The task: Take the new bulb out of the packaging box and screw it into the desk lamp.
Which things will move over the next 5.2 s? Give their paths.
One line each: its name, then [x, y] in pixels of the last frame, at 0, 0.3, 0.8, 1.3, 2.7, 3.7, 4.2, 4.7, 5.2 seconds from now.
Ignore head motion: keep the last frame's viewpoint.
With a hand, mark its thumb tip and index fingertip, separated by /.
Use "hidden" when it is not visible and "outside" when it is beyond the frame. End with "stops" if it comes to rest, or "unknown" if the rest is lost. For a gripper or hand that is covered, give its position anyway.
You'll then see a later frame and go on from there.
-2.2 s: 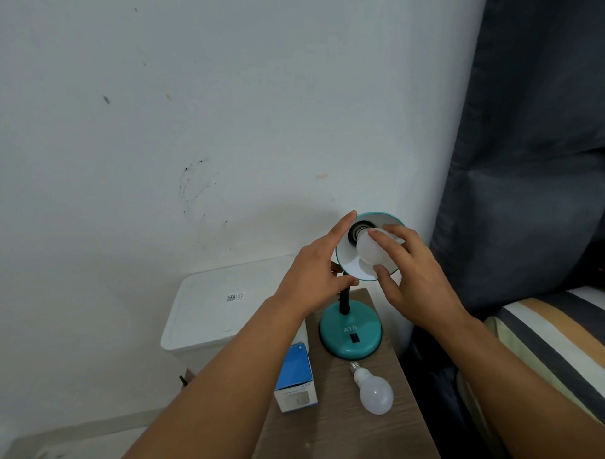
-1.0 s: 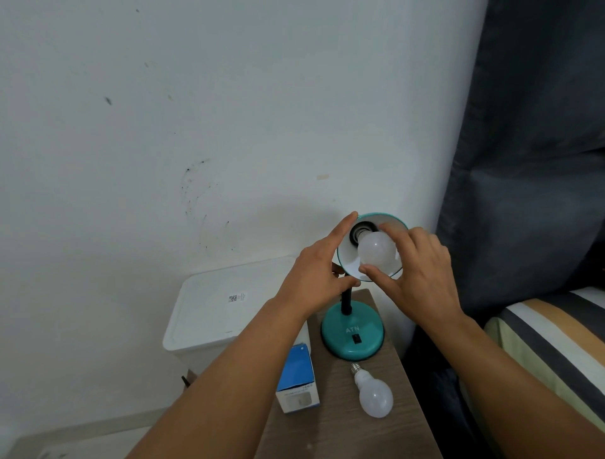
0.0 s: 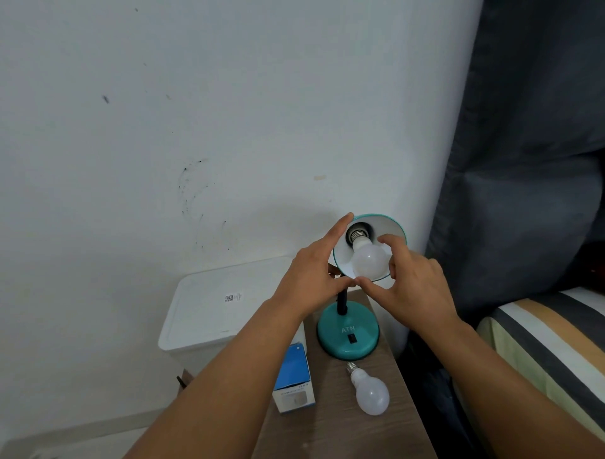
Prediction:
right hand: [356, 278]/[380, 240] [359, 272]/[382, 245] [361, 269]/[385, 244] [358, 276]/[383, 241] [365, 249]/[387, 233] [355, 253]/[378, 230] [359, 253]/[387, 232] [360, 256]/[391, 232] [357, 258]/[374, 231]

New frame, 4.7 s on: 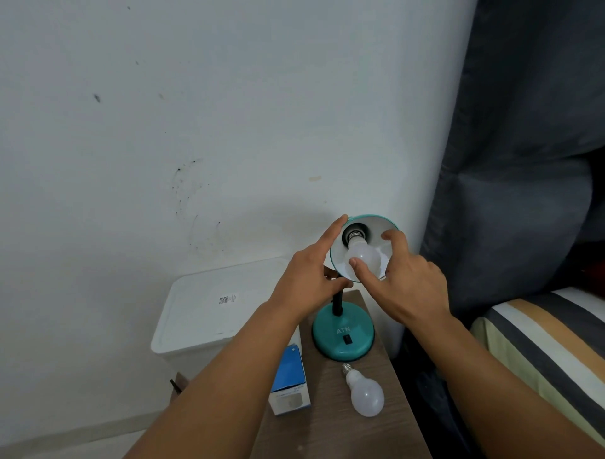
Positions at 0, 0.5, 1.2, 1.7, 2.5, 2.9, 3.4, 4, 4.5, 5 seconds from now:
white light bulb: [362, 256] [362, 253] [364, 250] [363, 248] [364, 249] [360, 249] [367, 245] [362, 245] [359, 248] [366, 250]
right hand: [356, 257]/[386, 233] [352, 260]/[370, 232] [351, 254]/[382, 231] [353, 263]/[370, 230] [355, 248]/[380, 234] [356, 265]/[369, 232] [357, 246]/[386, 227] [353, 257]/[368, 224] [348, 264]/[362, 227] [356, 255]/[373, 228]

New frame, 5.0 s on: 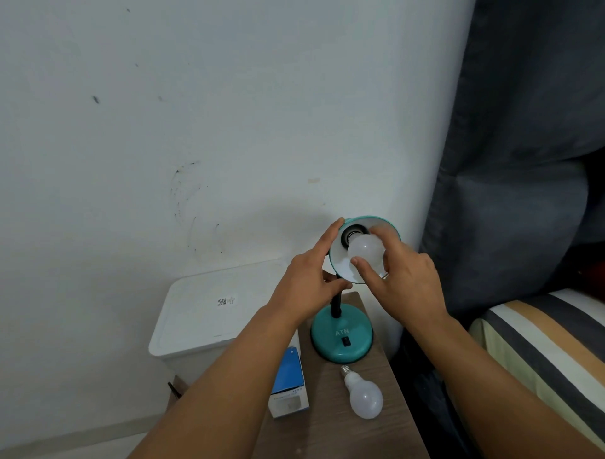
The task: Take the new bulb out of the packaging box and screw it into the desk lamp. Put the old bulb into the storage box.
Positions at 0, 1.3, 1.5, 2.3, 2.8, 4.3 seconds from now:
left hand: [350, 282]/[342, 216] [352, 282]/[344, 217] [351, 282]/[344, 217] [348, 288]/[333, 217] [258, 319]/[243, 279] [191, 347]/[155, 305]
right hand: [355, 257]/[372, 230] [352, 268]/[374, 233] [352, 260]/[378, 237] [359, 269]/[391, 226] [319, 329]/[320, 297] [251, 333]/[287, 271]

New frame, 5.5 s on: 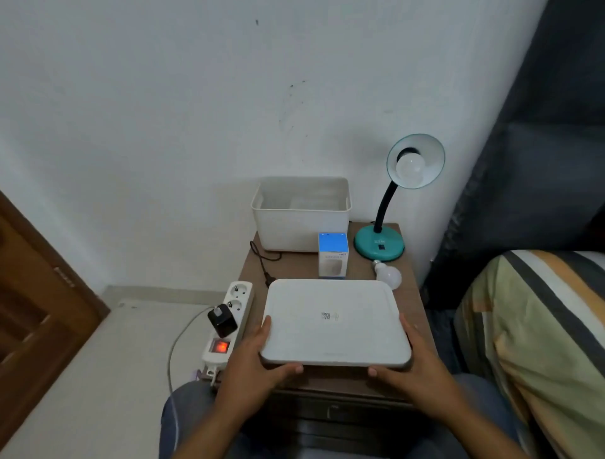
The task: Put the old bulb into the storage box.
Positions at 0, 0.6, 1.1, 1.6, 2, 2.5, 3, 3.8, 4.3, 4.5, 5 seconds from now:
white light bulb: [388, 274] [388, 274] [388, 274] [386, 275] [378, 234] [332, 192] [329, 198] [333, 201] [333, 201] [333, 201] hidden
white storage box lid: [333, 321] [333, 347] [330, 342] [338, 359] [338, 359] [338, 359] [338, 359] [334, 350] [335, 347] [338, 324] [317, 219]
left hand: [303, 367]/[267, 314] [304, 384]/[268, 335] [299, 359]/[270, 321] [288, 223]/[253, 202] [278, 211]/[261, 201] [276, 211]/[252, 198] [276, 212]/[252, 198] [308, 376]/[272, 321] [307, 383]/[272, 327] [308, 363]/[272, 304] [290, 242]/[263, 201]
right hand: [369, 373]/[393, 310] [364, 392]/[392, 337] [360, 347]/[379, 316] [376, 282]/[392, 264] [370, 249]/[380, 228] [326, 201]/[330, 186] [328, 202]/[334, 183] [369, 379]/[383, 321] [368, 386]/[385, 328] [372, 367]/[391, 306] [345, 245]/[363, 202]

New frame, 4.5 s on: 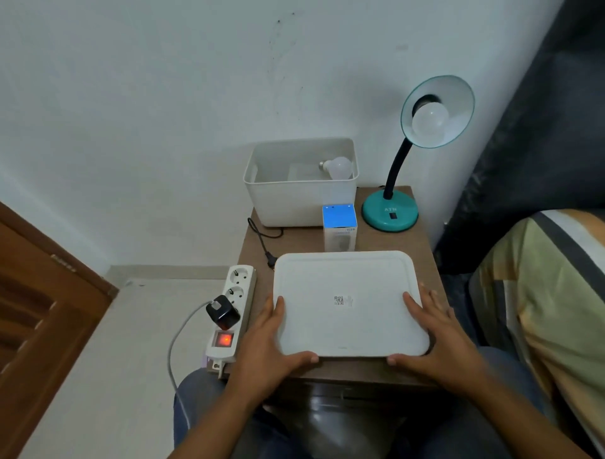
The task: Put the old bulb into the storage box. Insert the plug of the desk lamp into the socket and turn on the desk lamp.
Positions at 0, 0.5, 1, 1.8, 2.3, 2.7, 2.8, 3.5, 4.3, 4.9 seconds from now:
white storage box lid: [348, 303] [320, 189] [306, 162] stops
black lamp plug with cord: [270, 260] [270, 260] [270, 260] [270, 260] [270, 260] [270, 260] [270, 260] [270, 260] [237, 253] [235, 270]
left hand: [318, 353]/[275, 290] [290, 222]/[255, 174] [278, 184]/[255, 156] [275, 180]/[253, 155] [256, 197]/[228, 176] [240, 275]/[240, 258] [234, 278]/[234, 262] [233, 282]/[233, 263] stops
right hand: [388, 356]/[408, 287] [353, 222]/[373, 168] [330, 182]/[350, 147] [327, 180]/[347, 148] [328, 171]/[336, 144] [279, 237]/[276, 227] [270, 242]/[267, 233] [268, 241]/[272, 231] [239, 253]/[238, 248] [239, 269]/[236, 268]

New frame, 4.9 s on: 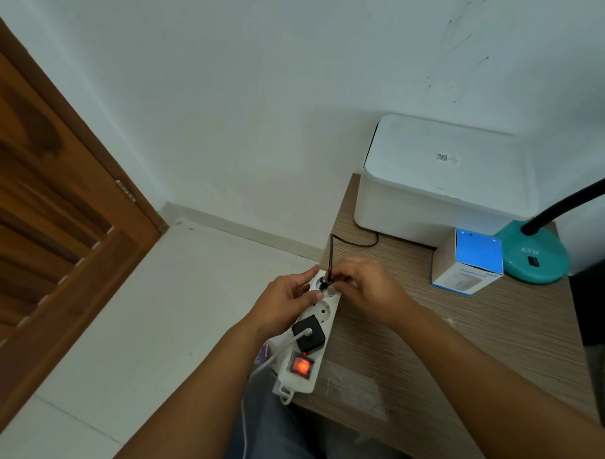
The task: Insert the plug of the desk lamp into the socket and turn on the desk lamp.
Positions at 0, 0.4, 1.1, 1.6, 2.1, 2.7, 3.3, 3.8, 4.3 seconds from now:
left hand: [320, 295]/[317, 266] [318, 295]/[316, 266] [323, 268]/[315, 238] [503, 355]/[490, 310] [536, 310]/[527, 264] [534, 304]/[515, 257] [539, 298]/[520, 255] stops
right hand: [332, 284]/[327, 281] [327, 286]/[324, 281] [380, 303]/[374, 281] [537, 375]/[539, 350] [565, 312]/[578, 284] [540, 286]/[540, 262] stops

